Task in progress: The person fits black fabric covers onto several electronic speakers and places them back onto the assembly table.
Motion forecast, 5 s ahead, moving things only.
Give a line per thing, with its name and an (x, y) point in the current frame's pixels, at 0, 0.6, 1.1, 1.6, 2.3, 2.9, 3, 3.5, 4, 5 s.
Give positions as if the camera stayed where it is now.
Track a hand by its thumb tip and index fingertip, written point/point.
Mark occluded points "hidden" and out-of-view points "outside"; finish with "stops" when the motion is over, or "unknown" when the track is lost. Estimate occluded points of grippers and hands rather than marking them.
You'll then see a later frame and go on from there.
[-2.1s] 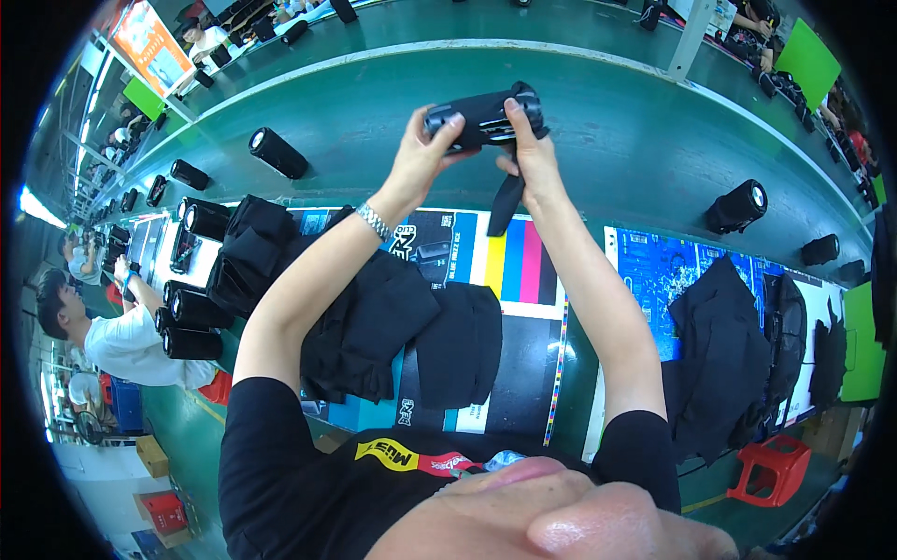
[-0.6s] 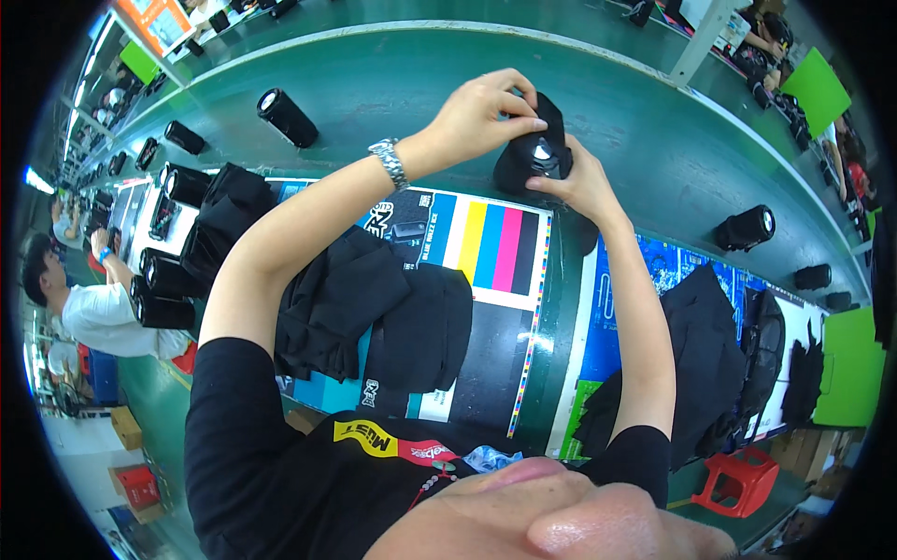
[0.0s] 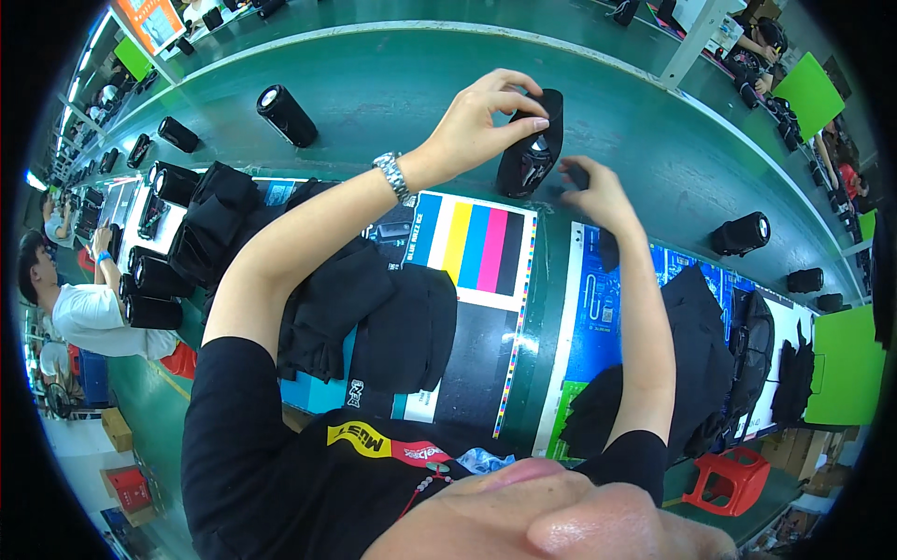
black cylindrical speaker: (530, 151) (552, 161) (566, 168) (573, 175) (590, 194) stops
black cylindrical speaker: (287, 115) (287, 115) (287, 115) (287, 115) (287, 115) (287, 115) (287, 115) (287, 115) (287, 115) (391, 118)
black fabric cover: (537, 133) (552, 167) (563, 174) (570, 180) (587, 196) stops
black fabric cover: (603, 238) (580, 115) (587, 141) (551, 185) (357, 205) (345, 197) (349, 199) (355, 101) (393, 91) (451, 127)
left hand: (535, 120)/(539, 111) (523, 100)/(562, 120) (530, 121)/(555, 146) (526, 157)/(533, 156) (343, 175)/(338, 140) (307, 177)/(332, 168) (319, 176)/(339, 164) (337, 78)/(342, 78) (370, 85)/(375, 87) (437, 100)/(446, 103)
right hand: (565, 186)/(567, 157) (567, 102)/(555, 110) (575, 131)/(566, 136) (608, 107)/(541, 107) (371, 156)/(354, 139) (374, 141)/(354, 144) (371, 136)/(355, 137) (382, 79)/(388, 81) (410, 73)/(405, 77) (470, 117)/(466, 122)

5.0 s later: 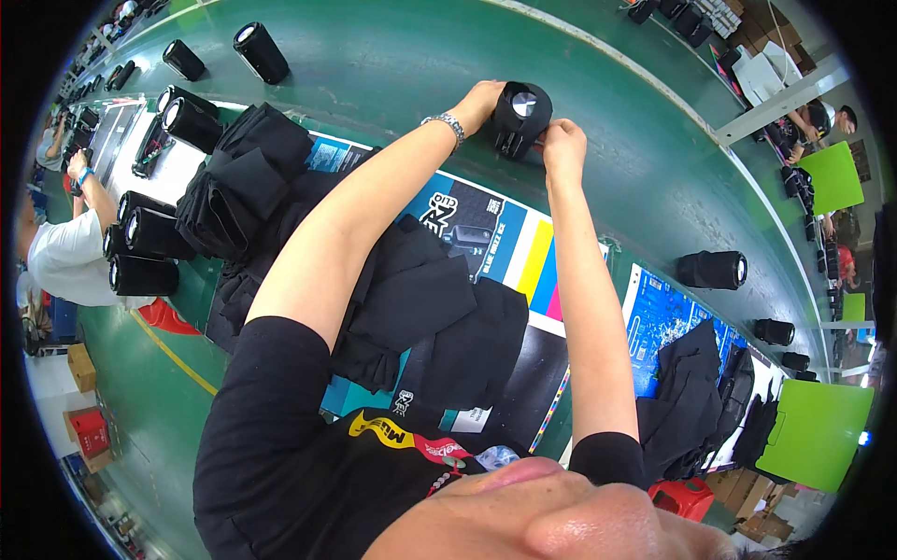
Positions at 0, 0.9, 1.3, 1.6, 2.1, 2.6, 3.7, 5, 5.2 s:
black cylindrical speaker: (519, 122) (549, 128) (566, 128) (569, 117) (641, 166) (635, 177) (623, 172) (702, 252) (702, 252)
black fabric cover: (520, 123) (534, 127) (541, 124) (540, 107) (604, 125) (605, 162) (620, 155) (698, 253) (698, 253)
black fabric cover: hidden hidden hidden hidden hidden hidden hidden (479, 329) (544, 293)
left hand: (512, 90)/(518, 95) (508, 73)/(519, 82) (519, 64)/(565, 105) (510, 70)/(556, 82) (460, 57)/(506, 64) (615, 102)/(608, 89) (621, 85)/(637, 120) (453, 182)/(469, 174) (503, 212)/(513, 197)
right hand: (545, 121)/(538, 123) (554, 141)/(553, 143) (561, 137)/(559, 140) (587, 127)/(552, 128) (637, 121)/(634, 121) (587, 141)/(636, 119) (673, 117)/(624, 110) (504, 305)/(519, 283) (563, 280)/(580, 254)

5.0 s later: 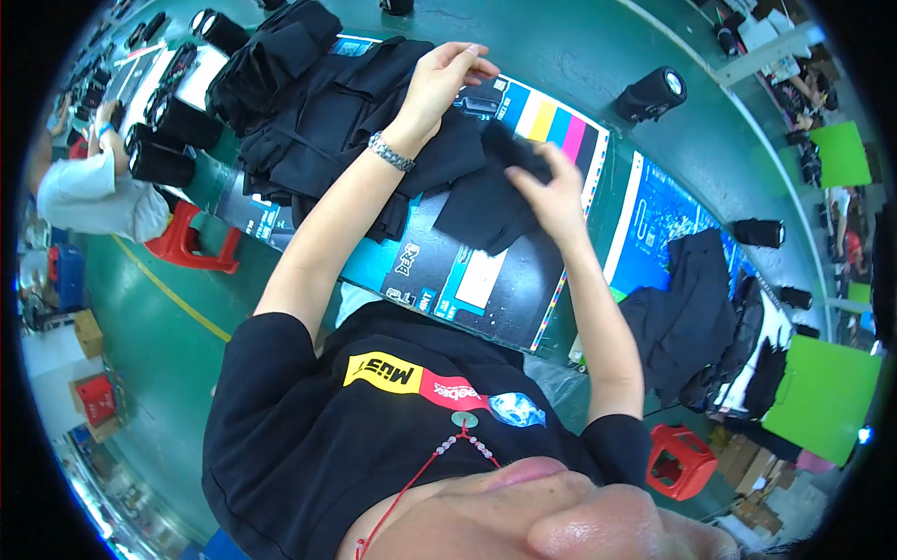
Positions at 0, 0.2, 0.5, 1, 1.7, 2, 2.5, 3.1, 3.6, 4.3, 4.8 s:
black cylindrical speaker: (397, 6) (397, 6) (397, 6) (397, 6) (397, 6) (397, 6) (397, 6) (397, 6) (397, 6) outside outside
black fabric cover: (498, 193) (560, 157) (521, 122) (518, 94) (523, 134) (518, 114) (451, 46) outside (509, 4) (526, 37) (535, 33)
black fabric cover: hidden hidden hidden (544, 174) (543, 181) (549, 177) (515, 90) (504, 35) (546, 52) (553, 88) (563, 53)
left hand: (481, 52)/(494, 54) (523, 71)/(532, 70) (519, 86)/(522, 86) (528, 90)/(513, 88) (539, 103)/(540, 102) (515, 51)/(530, 75) (431, 6)/(442, 11) outside outside (512, 17)/(519, 18) outside/(545, 13)
right hand: (522, 168)/(537, 152) (577, 140)/(592, 125) (540, 118)/(549, 105) (562, 112)/(555, 104) (558, 120)/(563, 107) (559, 96)/(558, 85) (485, 26)/(484, 23) outside (536, 9)/(536, 10) (547, 36)/(554, 41) (557, 49)/(564, 55)

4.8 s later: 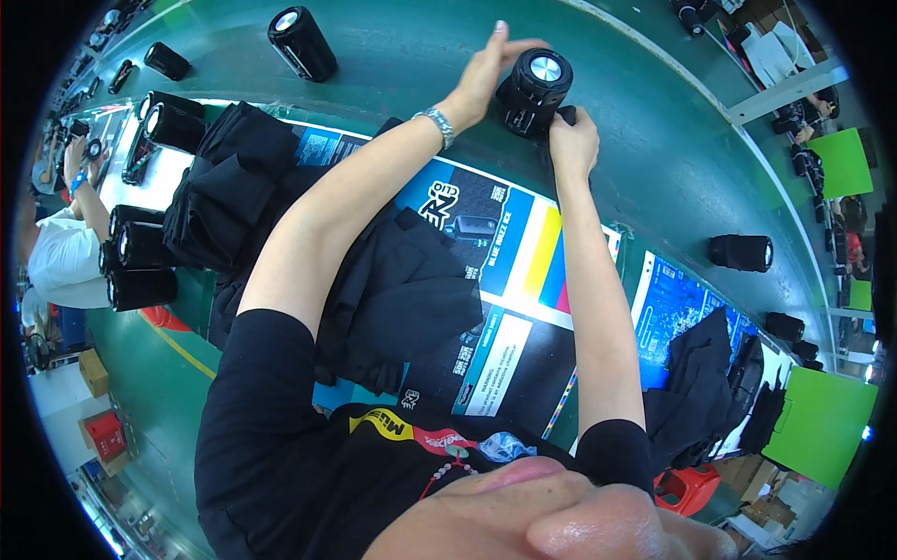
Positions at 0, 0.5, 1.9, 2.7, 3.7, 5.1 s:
black cylindrical speaker: (534, 91) hidden (789, 263) (763, 276) (718, 213) (708, 513)
black fabric cover: (533, 95) (651, 225) (718, 194) (738, 209) (701, 208) (705, 512)
black fabric cover: (566, 116) (548, 222) hidden (677, 213) hidden (532, 224)
left hand: (516, 35)/(544, 68) (488, 1)/(581, 39) (618, 86)/(607, 87) (672, 132)/(669, 116) (640, 118)/(657, 150) (492, 182)/(501, 164)
right hand: (559, 113)/(567, 118) (531, 156)/(564, 122) (606, 148)/(643, 116) (654, 173)/(662, 152) (666, 136)/(655, 146) (649, 250)/(640, 258)

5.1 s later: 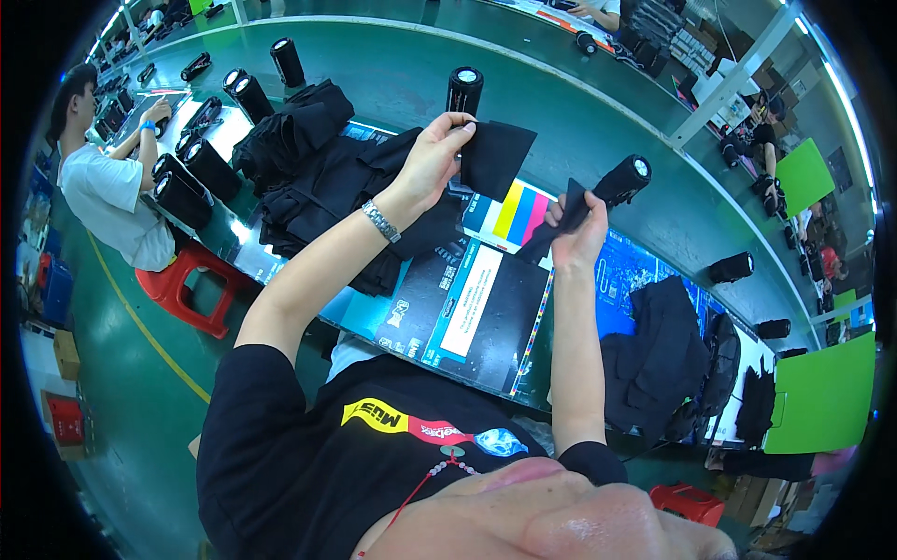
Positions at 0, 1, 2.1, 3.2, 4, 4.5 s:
black cylindrical speaker: (464, 92) (464, 92) (464, 92) (464, 92) (561, 135) (571, 145)
black fabric cover: (496, 157) (505, 213) (520, 214) (553, 130) (563, 157) (563, 159)
black fabric cover: (558, 224) (516, 256) (566, 194) (573, 172) (591, 163) (581, 173)
left hand: (472, 127)/(478, 122) (494, 181)/(512, 201) (503, 195)/(518, 194) (536, 113)/(537, 121) (557, 141)/(560, 143) (550, 138)/(545, 135)
right hand: (582, 189)/(577, 196) (524, 195)/(519, 184) (559, 181)/(548, 184) (573, 130)/(570, 141) (582, 158)/(579, 164) (572, 165)/(577, 169)

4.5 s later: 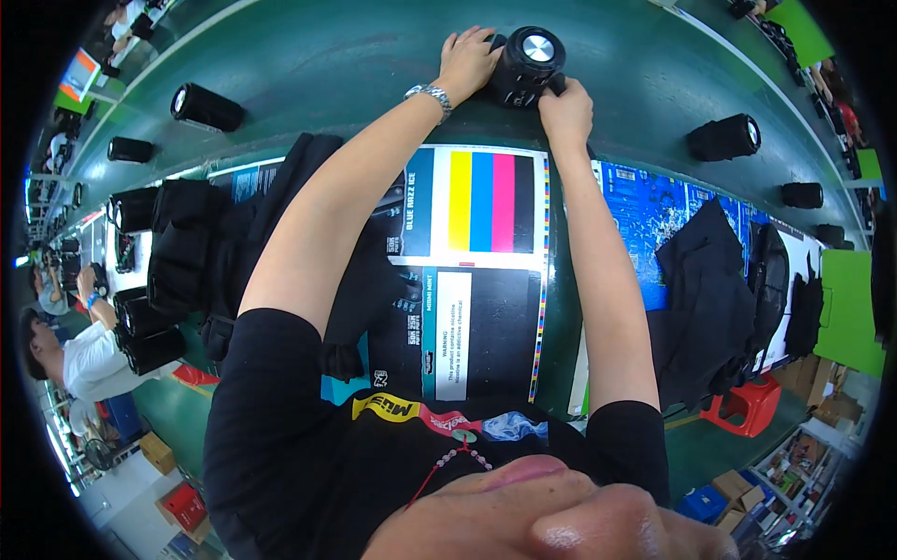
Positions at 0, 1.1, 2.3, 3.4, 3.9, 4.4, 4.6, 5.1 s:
black cylindrical speaker: (527, 66) (525, 72) (568, 84) (596, 102) (641, 128) stops
black fabric cover: (527, 70) (507, 48) (560, 47) (592, 110) (638, 130) stops
black fabric cover: (558, 85) hidden (592, 84) (637, 86) (685, 137) (426, 120) (391, 177) (359, 242)
left hand: (498, 47)/(491, 43) outside outside (576, 44)/(599, 73) (551, 15)/(555, 24) (398, 118)/(421, 120) (347, 172)/(381, 177) (321, 224)/(354, 204)
right hand: (542, 80)/(551, 80) (488, 100)/(513, 43) (550, 80)/(564, 54) (619, 68)/(607, 76) (752, 104)/(707, 97) (501, 110)/(496, 94) (419, 162)/(430, 128) (378, 227)/(386, 203)

